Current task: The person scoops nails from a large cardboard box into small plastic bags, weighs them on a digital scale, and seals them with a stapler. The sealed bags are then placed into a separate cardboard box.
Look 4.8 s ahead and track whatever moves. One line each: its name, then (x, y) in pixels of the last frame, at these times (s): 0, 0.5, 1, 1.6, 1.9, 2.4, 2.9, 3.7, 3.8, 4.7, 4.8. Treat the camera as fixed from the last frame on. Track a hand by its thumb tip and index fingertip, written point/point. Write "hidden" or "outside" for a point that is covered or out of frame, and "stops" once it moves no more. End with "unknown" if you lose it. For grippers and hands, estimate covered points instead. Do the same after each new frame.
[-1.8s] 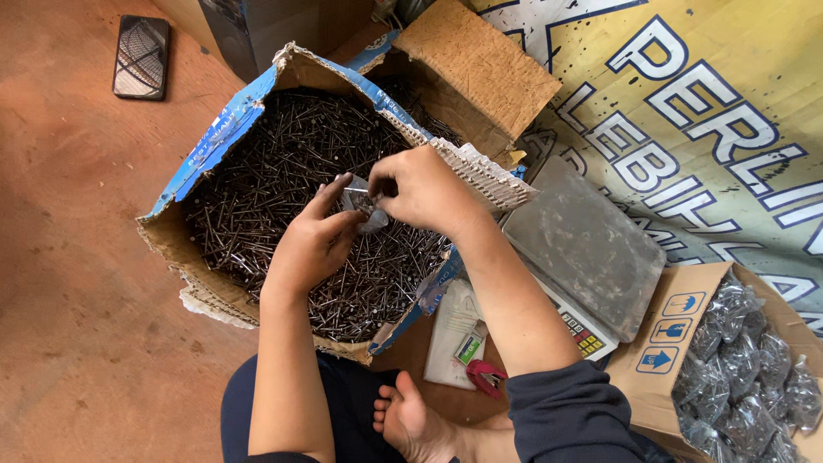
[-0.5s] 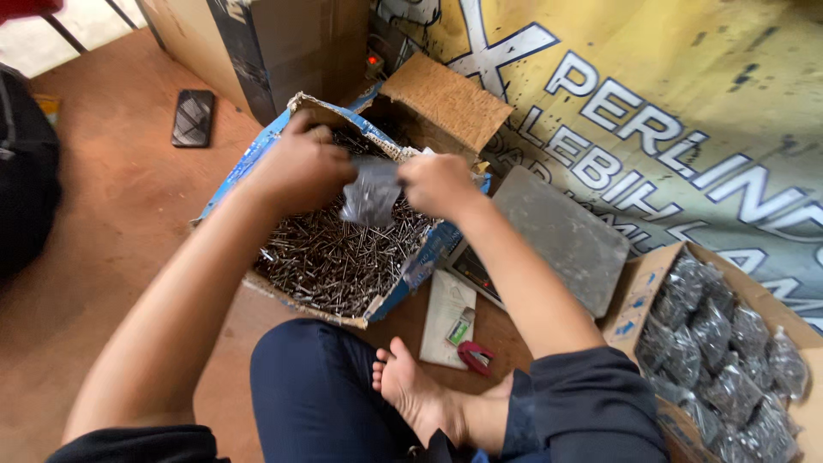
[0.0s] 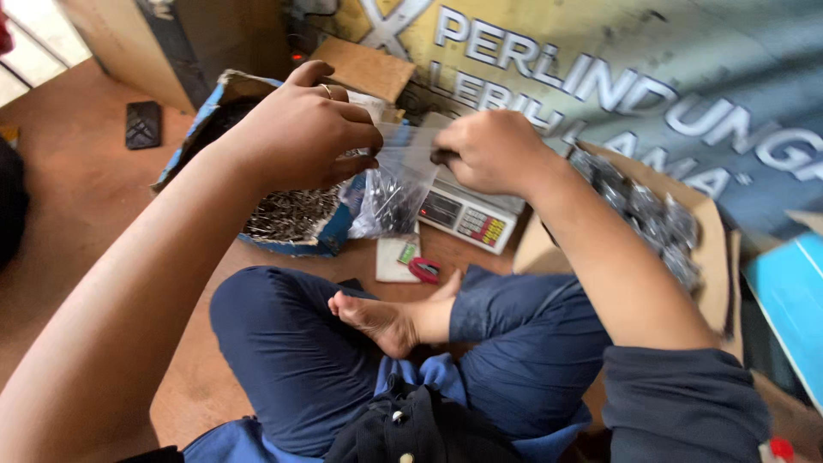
small clear plastic bag of nails: (391, 190) (474, 245) (483, 201) (483, 162) (481, 152) (477, 158) (477, 158) (478, 158) (479, 155) (287, 154) (284, 148)
left hand: (371, 163)/(368, 152) (475, 211)/(482, 216) (486, 170)/(486, 169) (470, 133)/(478, 132) (464, 155)/(466, 154) (435, 259)/(433, 244) (433, 270)/(433, 257) (458, 197)/(471, 189) (456, 173)/(463, 170) (270, 158)/(276, 161) (273, 153)/(277, 150)
right hand: (449, 160)/(442, 156) (548, 228)/(541, 222) (543, 190)/(544, 188) (518, 147)/(517, 152) (494, 172)/(495, 177) (448, 252)/(445, 251) (448, 256)/(446, 254) (482, 185)/(476, 178) (487, 176)/(486, 177) (304, 138)/(297, 129) (322, 171)/(317, 162)

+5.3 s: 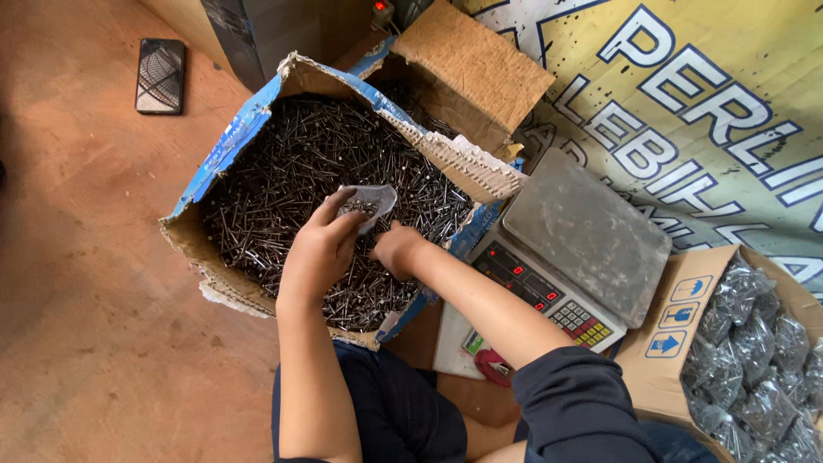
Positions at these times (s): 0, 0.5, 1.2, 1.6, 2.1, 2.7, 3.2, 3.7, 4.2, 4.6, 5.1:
small clear plastic bag of nails: (368, 206) (370, 205) (367, 205) (363, 209) (374, 217) (596, 318) (633, 230) (615, 244) stops
left hand: (358, 221)/(364, 217) (364, 223)/(368, 219) (363, 225)/(370, 221) (359, 224)/(369, 220) (355, 226)/(360, 219) (613, 286)/(604, 272) (625, 249)/(638, 246) (516, 404)/(520, 378) (505, 397)/(505, 379) (506, 395)/(504, 377) (466, 361)/(459, 346)
right hand: (399, 261)/(377, 259) (406, 251)/(391, 254) (381, 194)/(365, 186) (367, 201)/(350, 189) (413, 203)/(407, 208) (680, 304)/(661, 292) (644, 261)/(648, 265) (543, 413)/(546, 411) (540, 379)/(538, 372) (531, 376)/(528, 369) (405, 248)/(402, 250)

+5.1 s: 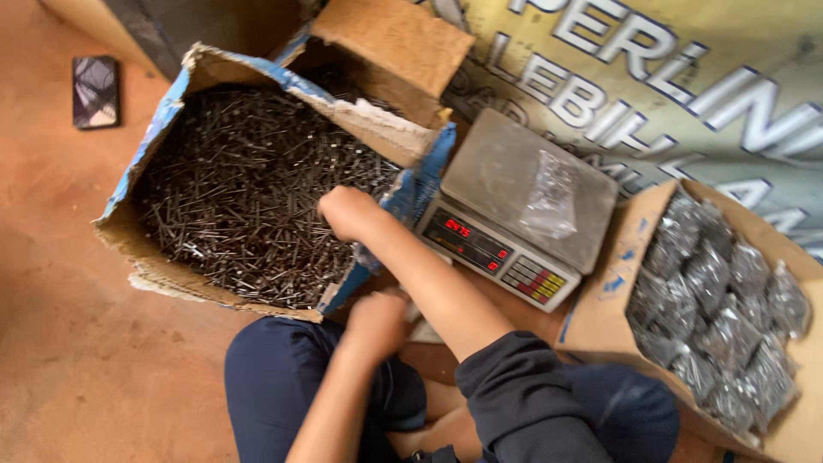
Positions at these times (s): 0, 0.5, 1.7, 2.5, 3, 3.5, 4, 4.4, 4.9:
small clear plastic bag of nails: (552, 193) (552, 193) (552, 193) (552, 193) (552, 193) (552, 193) (570, 182) (541, 276) (514, 301)
handful of dark nails: hidden (310, 242) (467, 278) (468, 283) hidden hidden hidden hidden hidden
left hand: (409, 323)/(402, 309) (298, 237)/(300, 229) (476, 281)/(474, 270) (485, 290)/(477, 274) (454, 337)/(451, 314) (487, 302)/(500, 291) (542, 187)/(547, 191) (546, 240)/(544, 238) (502, 283)/(501, 279)
right hand: (334, 221)/(331, 223) (331, 225)/(322, 226) (549, 272)/(550, 273) (542, 236)/(547, 231) (485, 313)/(488, 303) (511, 282)/(512, 269) (593, 199)/(595, 209) (600, 265)/(596, 263) (554, 306)/(547, 302)

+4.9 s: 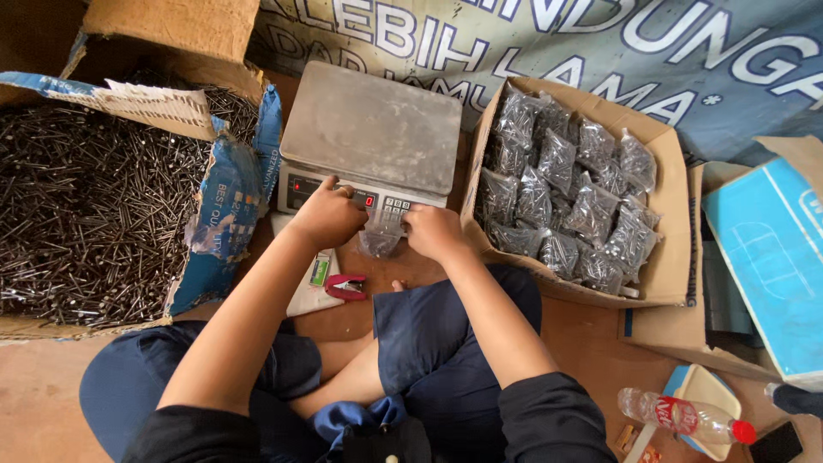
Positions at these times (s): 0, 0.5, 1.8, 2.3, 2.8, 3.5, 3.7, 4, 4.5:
left hand: (360, 225)/(357, 221) (355, 228)/(356, 223) (359, 244)/(354, 226) (364, 240)/(361, 228) (370, 241)/(362, 228) stops
right hand: (411, 230)/(408, 229) (404, 228)/(404, 227) (385, 217)/(372, 222) (373, 234)/(372, 232) (385, 224)/(388, 223) (380, 227)/(379, 223) (376, 219)/(375, 218) (390, 215)/(393, 211) (377, 229)/(376, 224)

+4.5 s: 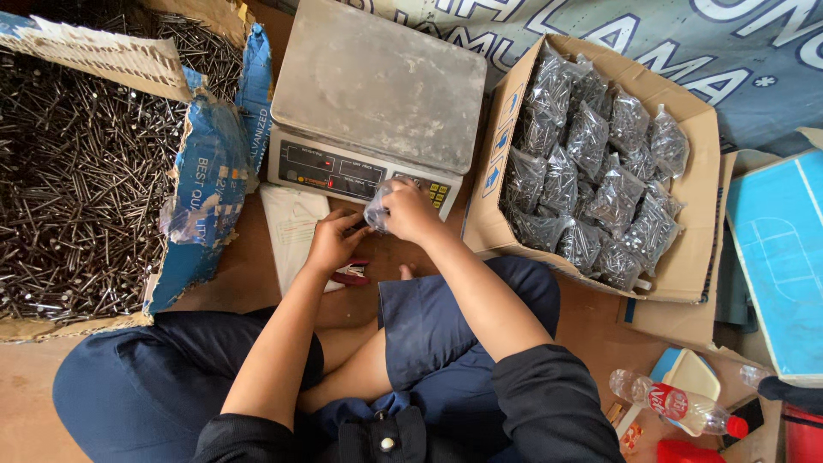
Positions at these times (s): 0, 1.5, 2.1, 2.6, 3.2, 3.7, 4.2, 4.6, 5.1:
small clear plastic bag of nails: (378, 210) (394, 219) (392, 222) (391, 220) (381, 213) stops
left hand: (373, 229)/(368, 216) (371, 212)/(369, 209) (371, 215)/(367, 212) (372, 211)/(374, 210) (368, 203)/(371, 200) (354, 198)/(366, 202) (357, 204)/(364, 190) (354, 195)/(357, 193) (360, 213)/(361, 192)
right hand: (378, 217)/(377, 210) (430, 213)/(428, 207) (418, 219)/(418, 213) (417, 212)/(419, 208) (387, 218)/(391, 202) (403, 206)/(399, 206) (395, 219)/(393, 193) (400, 207)/(398, 203) (400, 217)/(399, 211)

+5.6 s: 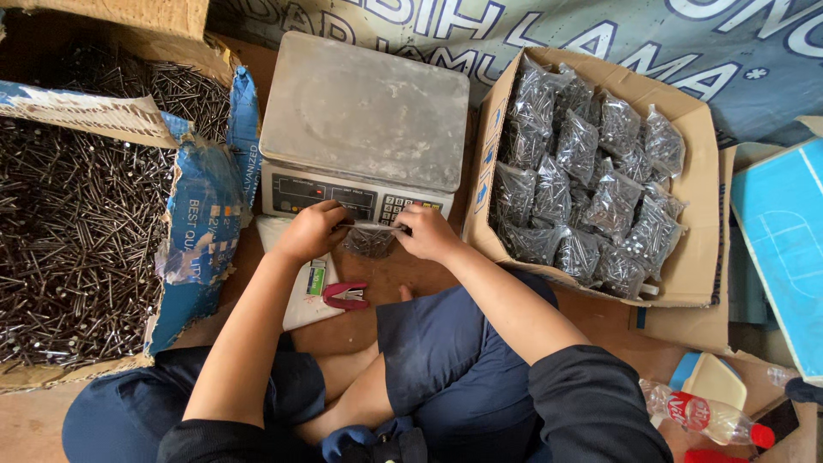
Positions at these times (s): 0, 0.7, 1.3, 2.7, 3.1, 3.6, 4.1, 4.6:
right hand: (394, 232)/(395, 228) (384, 243)/(382, 215) (389, 237)/(388, 207) (392, 236)/(387, 224) (394, 238)/(391, 235) (388, 243)/(387, 236) (397, 236)/(397, 233) (402, 241)/(398, 231)

